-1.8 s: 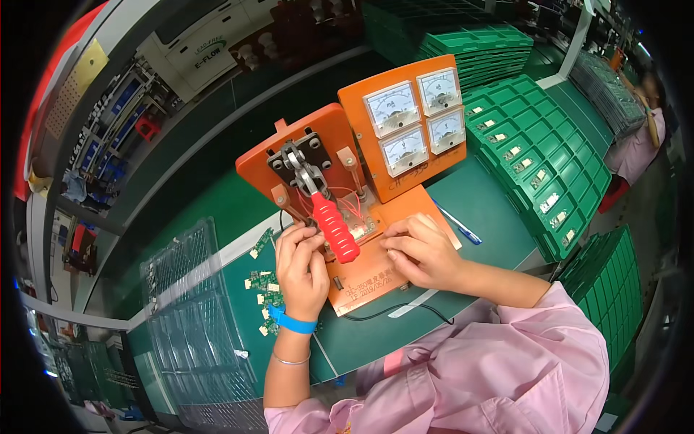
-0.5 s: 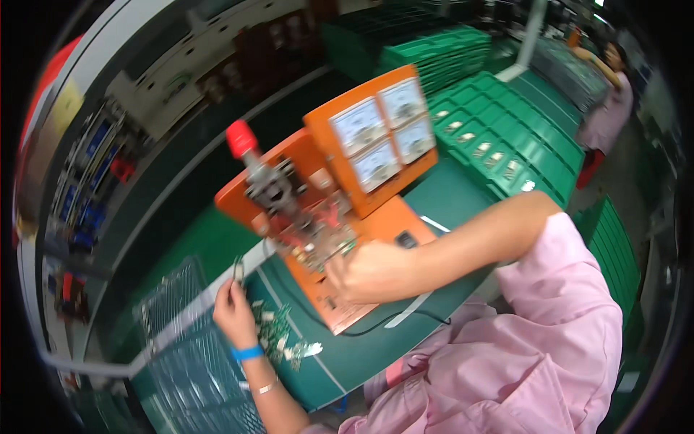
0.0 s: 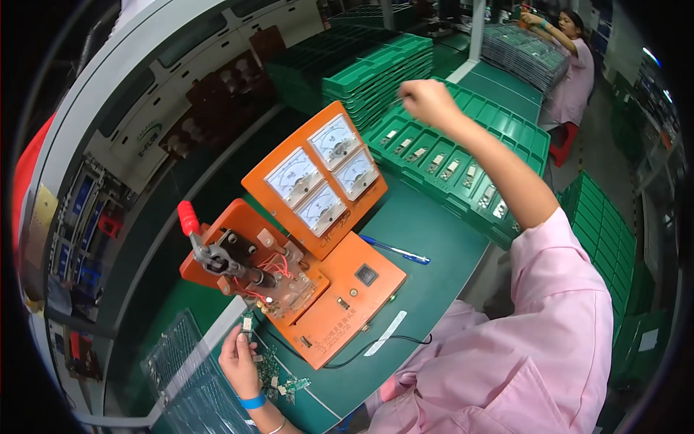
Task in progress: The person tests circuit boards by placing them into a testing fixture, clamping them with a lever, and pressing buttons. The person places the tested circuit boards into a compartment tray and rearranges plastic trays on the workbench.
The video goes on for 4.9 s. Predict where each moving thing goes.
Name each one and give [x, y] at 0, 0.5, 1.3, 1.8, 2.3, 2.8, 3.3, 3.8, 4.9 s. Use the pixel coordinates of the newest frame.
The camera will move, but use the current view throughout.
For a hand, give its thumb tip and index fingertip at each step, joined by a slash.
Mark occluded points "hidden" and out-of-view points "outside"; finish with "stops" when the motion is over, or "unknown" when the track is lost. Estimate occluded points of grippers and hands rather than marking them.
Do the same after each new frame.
small green circuit board: [402, 102] [410, 116] stops
small green circuit board: [247, 324] [285, 320] [301, 297] stops
left hand: [242, 337]/[241, 327] [271, 329]/[270, 322] [295, 316]/[288, 309] [293, 342]/[292, 333] [302, 337]/[302, 330] [300, 336]/[301, 328] [302, 338]/[300, 330] [285, 319]/[283, 306] [286, 320]/[284, 305]
right hand: [408, 100]/[404, 100] [414, 100]/[420, 98] [332, 301]/[323, 282] [185, 278]/[174, 263] [357, 291]/[352, 287] [361, 296]/[360, 291] [305, 303]/[289, 296] [333, 307]/[323, 300] unknown

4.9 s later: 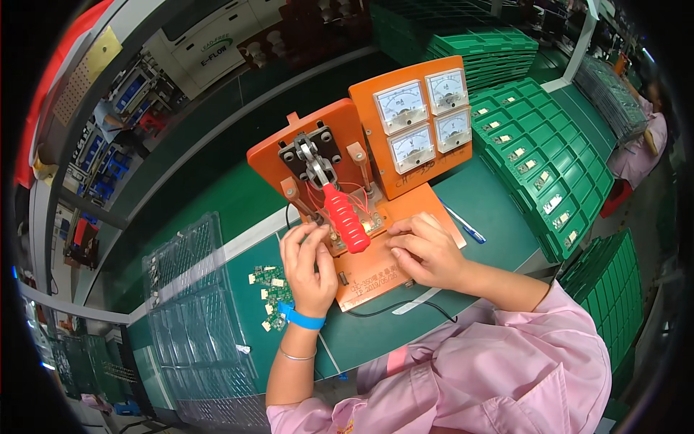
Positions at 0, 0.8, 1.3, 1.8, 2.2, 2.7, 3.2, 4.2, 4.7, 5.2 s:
red-handled clamp lever: [346, 219] [346, 219] [346, 219] [285, 89] [290, 94] [290, 94] [290, 94] [290, 94] [311, 207] [341, 221]
small green circuit board: [367, 226] [367, 226] [367, 226] [367, 226] [366, 227] [491, 86] [519, 112] stops
small green circuit board: hidden hidden hidden hidden [255, 255] [251, 263] [338, 260] [362, 228] stops
left hand: [325, 252]/[331, 235] [324, 253]/[333, 242] [328, 253]/[338, 240] [257, 271]/[257, 258] [256, 261]/[256, 253] [245, 275]/[242, 268] [314, 273]/[316, 264] [336, 271]/[340, 251] [317, 278]/[321, 267] [332, 280]/[338, 273]

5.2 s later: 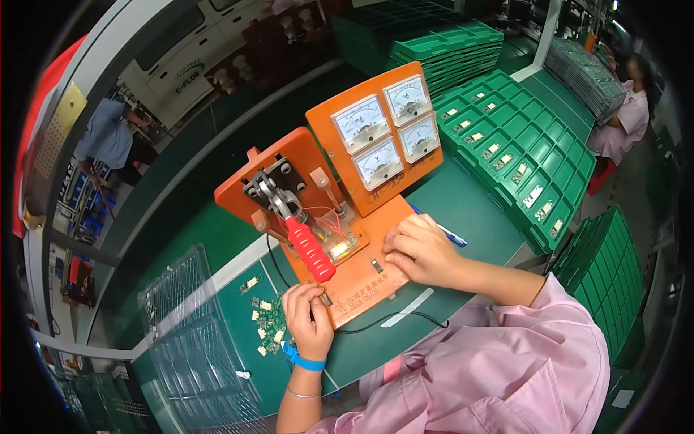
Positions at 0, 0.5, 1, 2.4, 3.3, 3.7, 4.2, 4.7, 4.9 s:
red-handled clamp lever: [309, 248] [309, 248] [309, 248] [247, 163] [321, 244] [322, 252] [237, 138] stops
small green circuit board: [339, 250] [339, 250] [339, 250] [339, 250] [339, 250] [339, 250] [339, 250] [370, 215] [500, 108]
small green circuit board: [249, 284] [249, 284] [249, 284] [249, 284] [249, 284] [248, 283] [248, 282] [232, 275] [223, 269]
left hand: [318, 299]/[323, 291] [319, 298]/[321, 289] [305, 289]/[304, 275] outside [303, 269]/[306, 253] [272, 270]/[269, 254] [246, 291]/[243, 281] [233, 285]/[230, 279] [225, 281]/[222, 272]
right hand: [392, 255]/[391, 250] [358, 254]/[349, 241] [337, 266]/[326, 255] [224, 207]/[207, 197] [385, 226]/[372, 211] [307, 262]/[285, 257] [294, 204]/[285, 193] [402, 200]/[398, 194] [498, 106]/[494, 101]

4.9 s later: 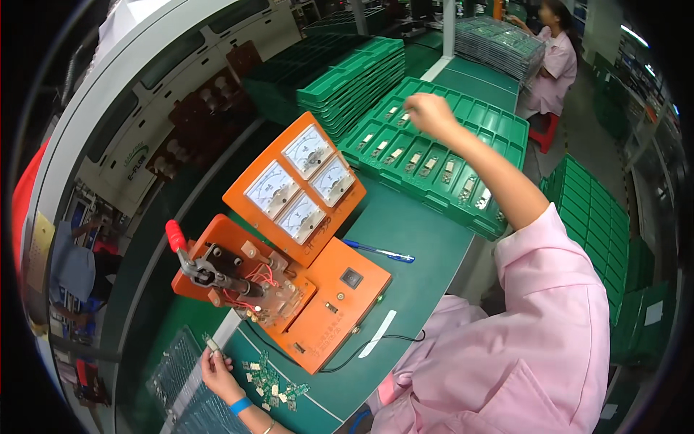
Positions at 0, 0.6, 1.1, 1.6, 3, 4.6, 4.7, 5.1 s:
red-handled clamp lever: [176, 237] [176, 237] [176, 237] [177, 232] [271, 303] [258, 309] [251, 309] [179, 234]
small green circuit board: [211, 345] [292, 318] [297, 303] stops
left hand: [217, 355]/[212, 348] [280, 333]/[278, 331] [285, 319]/[280, 315] [286, 348]/[282, 338] [296, 348]/[298, 341] [236, 348]/[227, 337] [236, 354]/[227, 343] [254, 366]/[248, 360]
right hand: [410, 116]/[404, 113] [403, 184]/[394, 179] [321, 311]/[313, 294] [194, 240]/[208, 227] [315, 304]/[305, 294] [263, 319]/[234, 318] [240, 314]/[209, 308] [190, 241]/[179, 226]

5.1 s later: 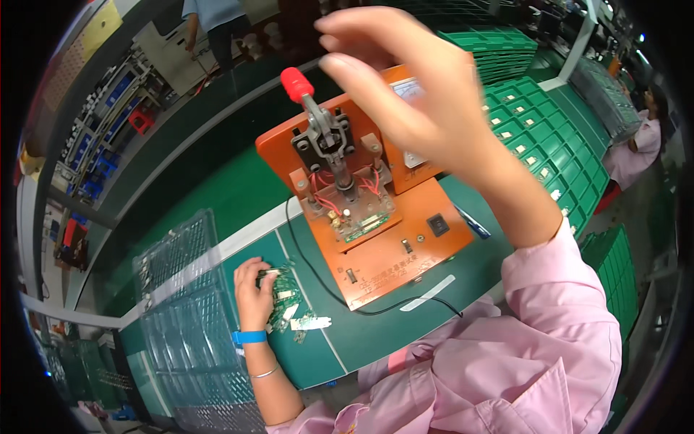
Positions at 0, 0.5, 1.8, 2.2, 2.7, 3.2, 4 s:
red-handled clamp lever: [297, 86] [297, 86] [297, 86] [297, 86] [355, 203] [367, 213] [367, 213]
small green circuit board: [368, 225] [366, 229] [543, 135] stops
small green circuit board: [269, 273] [247, 256] [371, 223] stops
left hand: [271, 276]/[268, 268] [243, 265]/[240, 256] [344, 244]/[338, 236] [336, 264]/[336, 248] [325, 281]/[332, 268] [336, 280]/[343, 270] [336, 277]/[342, 267]
right hand: [335, 89]/[328, 66] [396, 230]/[396, 226] [390, 238]/[388, 220] [399, 217]/[398, 203] [364, 254]/[329, 236] [420, 238]/[417, 233] [367, 233]/[357, 220]

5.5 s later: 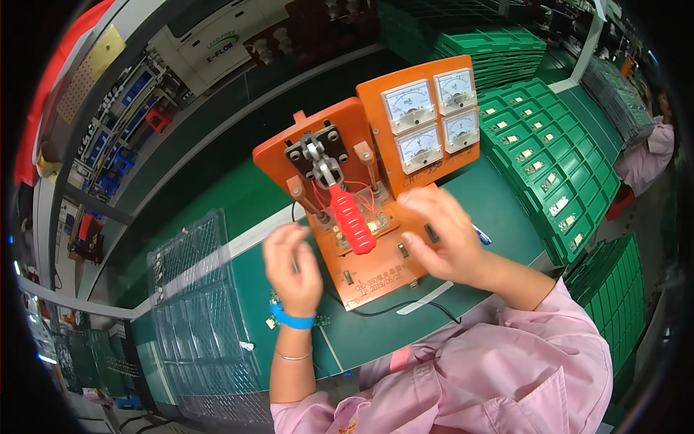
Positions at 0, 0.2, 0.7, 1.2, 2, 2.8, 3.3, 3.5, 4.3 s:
red-handled clamp lever: [351, 219] [355, 217] [290, 98] [290, 98] [290, 98] [290, 98] [281, 70] [351, 217] [334, 229]
small green circuit board: [372, 227] [372, 227] [372, 227] [436, 187] [564, 152] stops
small green circuit board: hidden hidden [271, 257] [252, 252] [349, 232] [364, 231] [371, 227] stops
left hand: [305, 248]/[308, 235] [269, 253]/[264, 244] [271, 266]/[264, 261] [253, 259]/[250, 250] [334, 243]/[332, 235] [349, 260]/[351, 243] [328, 268]/[327, 248] [332, 277]/[333, 267] [333, 275]/[335, 265]
right hand: [400, 241]/[391, 223] [358, 235]/[335, 229] [346, 195]/[345, 184] [459, 186]/[455, 177] [461, 220]/[458, 212] [388, 241]/[390, 227] [266, 87]/[285, 86] [373, 271]/[350, 259] [415, 250]/[418, 246]

